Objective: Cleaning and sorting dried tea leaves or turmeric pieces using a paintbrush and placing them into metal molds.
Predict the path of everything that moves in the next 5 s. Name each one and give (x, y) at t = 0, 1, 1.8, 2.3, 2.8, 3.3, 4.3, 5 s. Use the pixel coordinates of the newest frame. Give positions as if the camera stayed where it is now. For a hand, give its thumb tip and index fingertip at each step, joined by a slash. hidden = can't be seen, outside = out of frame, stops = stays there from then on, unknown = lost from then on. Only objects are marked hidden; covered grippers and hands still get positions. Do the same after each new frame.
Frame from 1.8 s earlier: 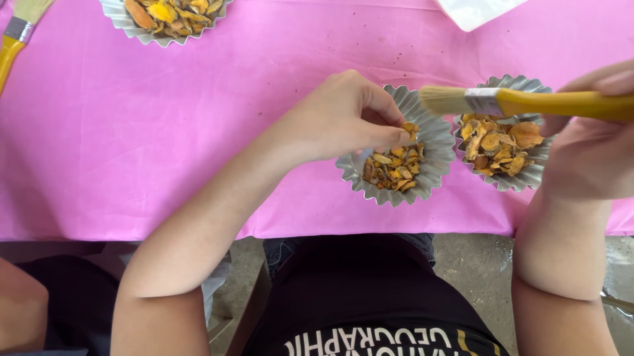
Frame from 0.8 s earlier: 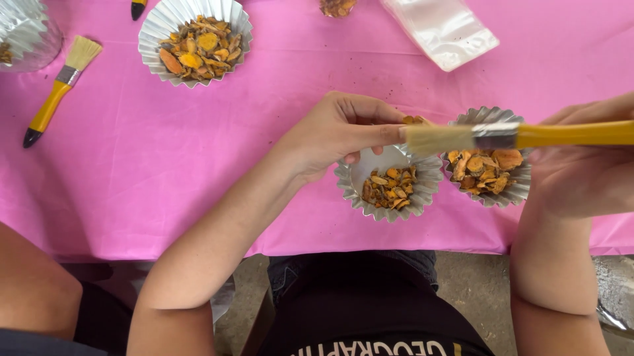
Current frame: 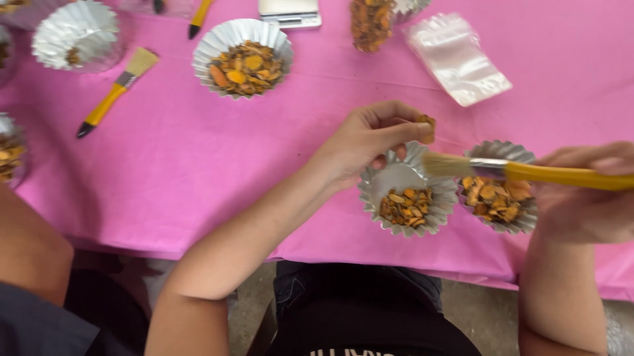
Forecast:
yellow-handled paintbrush: (535, 173) (524, 161) (537, 145) (542, 138) (550, 144) (568, 154) (565, 152) (565, 143)
dried turmeric slice: (427, 128) (426, 123) (419, 113) (425, 116) (434, 125) (439, 138) hidden hidden
left hand: (427, 131)/(430, 130) (428, 131)/(426, 128) (422, 119)/(424, 116) (423, 120)/(425, 116) (434, 131)/(436, 125) (437, 147)/(440, 140) (434, 134)/(430, 136) (460, 193)/(455, 206)
right hand: outside/(593, 168) (633, 194)/(576, 160) (626, 181)/(558, 156) outside/(606, 153) outside/(611, 150) outside outside outside/(614, 106)

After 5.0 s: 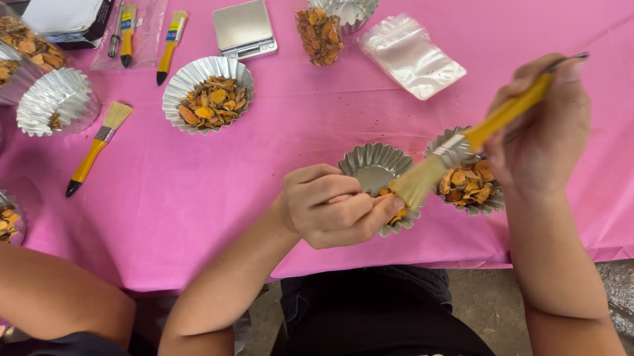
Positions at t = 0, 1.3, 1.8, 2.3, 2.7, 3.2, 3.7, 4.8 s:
yellow-handled paintbrush: (490, 127) hidden hidden (517, 160) (485, 144) (465, 125) (457, 134) (479, 118)
thin turmeric sliver: hidden hidden hidden (378, 192) (382, 179) (326, 93) stops
rough dried turmeric piece: hidden hidden hidden hidden hidden (371, 181) (374, 188) (380, 172)
left hand: (397, 191)/(394, 205) (366, 167)/(367, 174) (361, 192)/(364, 204) (364, 192)/(374, 193) (369, 191)/(379, 188) (361, 184)/(371, 185) (367, 190)/(370, 190) (377, 186)/(369, 178)

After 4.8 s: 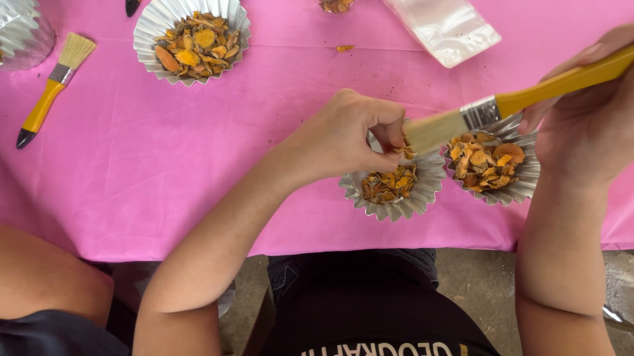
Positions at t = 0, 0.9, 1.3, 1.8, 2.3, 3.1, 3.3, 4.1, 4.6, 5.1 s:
yellow-handled paintbrush: (530, 96) (546, 96) (539, 105) (583, 91) (600, 96) (518, 131) (596, 95) (581, 93) (565, 100) (591, 97)
rough dried turmeric piece: (405, 149) (404, 126) (406, 106) (409, 77) (415, 81) (403, 66) (414, 76) (415, 94) (421, 107) (427, 121)
left hand: (397, 165)/(391, 156) (401, 141)/(392, 140) (407, 125)/(393, 119) (398, 89)/(388, 91) (403, 91)/(387, 93) (394, 76)/(374, 83) (402, 88)/(387, 90) (411, 109)/(395, 115) (412, 120)/(396, 131) (415, 124)/(399, 135)
right hand: outside/(582, 62) outside/(606, 65) outside/(613, 90) outside outside outside/(584, 131) outside outside outside outside

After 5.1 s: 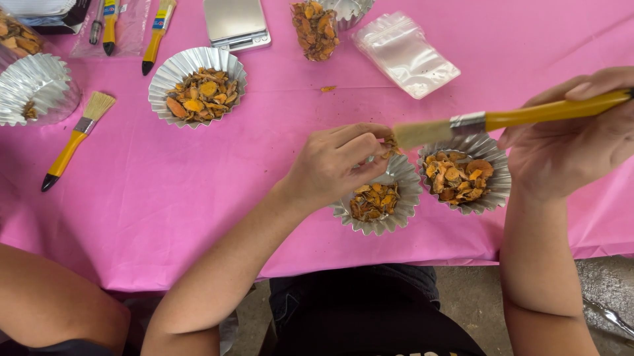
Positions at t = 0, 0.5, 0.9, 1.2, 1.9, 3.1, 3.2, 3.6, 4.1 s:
yellow-handled paintbrush: (520, 117) (507, 101) (516, 138) (502, 151) (498, 153) (511, 119) (523, 116) (501, 128) (517, 126)
rough dried turmeric piece: (391, 144) (390, 141) (385, 150) (386, 161) (384, 174) (389, 169) (393, 174) (392, 184) (391, 168)
left hand: (383, 148)/(370, 158) (381, 146)/(368, 158) (386, 155)/(376, 157) (379, 173)/(378, 167) (378, 182)/(371, 176) (382, 180)/(375, 170) (385, 183)/(378, 173) (386, 189)/(379, 185) (390, 180)/(383, 172)
right hand: outside/(587, 100) (604, 85)/(551, 74) (630, 149)/(585, 137) (612, 170)/(560, 146) (606, 145)/(552, 141) (622, 85)/(559, 89) outside/(581, 89) (602, 99)/(543, 105) (618, 103)/(567, 104)

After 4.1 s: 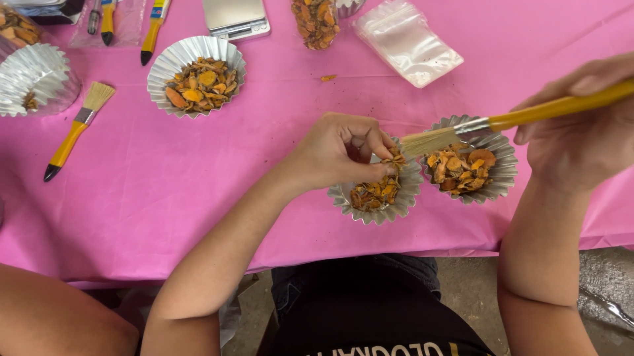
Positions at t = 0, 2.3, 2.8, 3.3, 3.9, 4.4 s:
yellow-handled paintbrush: (525, 116) hidden hidden (559, 89) (522, 106) (462, 142)
thin turmeric sliver: (328, 78) (328, 78) (328, 78) (328, 78) (347, 91) hidden
rough dried turmeric piece: (394, 160) (443, 150) hidden hidden hidden hidden
left hand: (393, 172)/(386, 165) (430, 149)/(431, 156) (451, 136)/(448, 142) (313, 68)/(321, 69) (342, 88)/(346, 96) (354, 134)/(362, 135)

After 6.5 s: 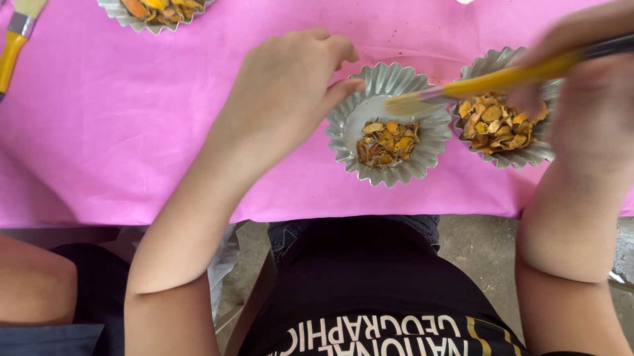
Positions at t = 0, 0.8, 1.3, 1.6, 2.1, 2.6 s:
yellow-handled paintbrush: hidden (403, 153) (456, 111) (465, 104) (468, 107) (444, 111)
left hand: (363, 91)/(351, 67) (365, 77)/(345, 104) (363, 76)/(360, 81) (368, 75)/(369, 75) (370, 67)/(371, 67) (373, 66)/(374, 65)

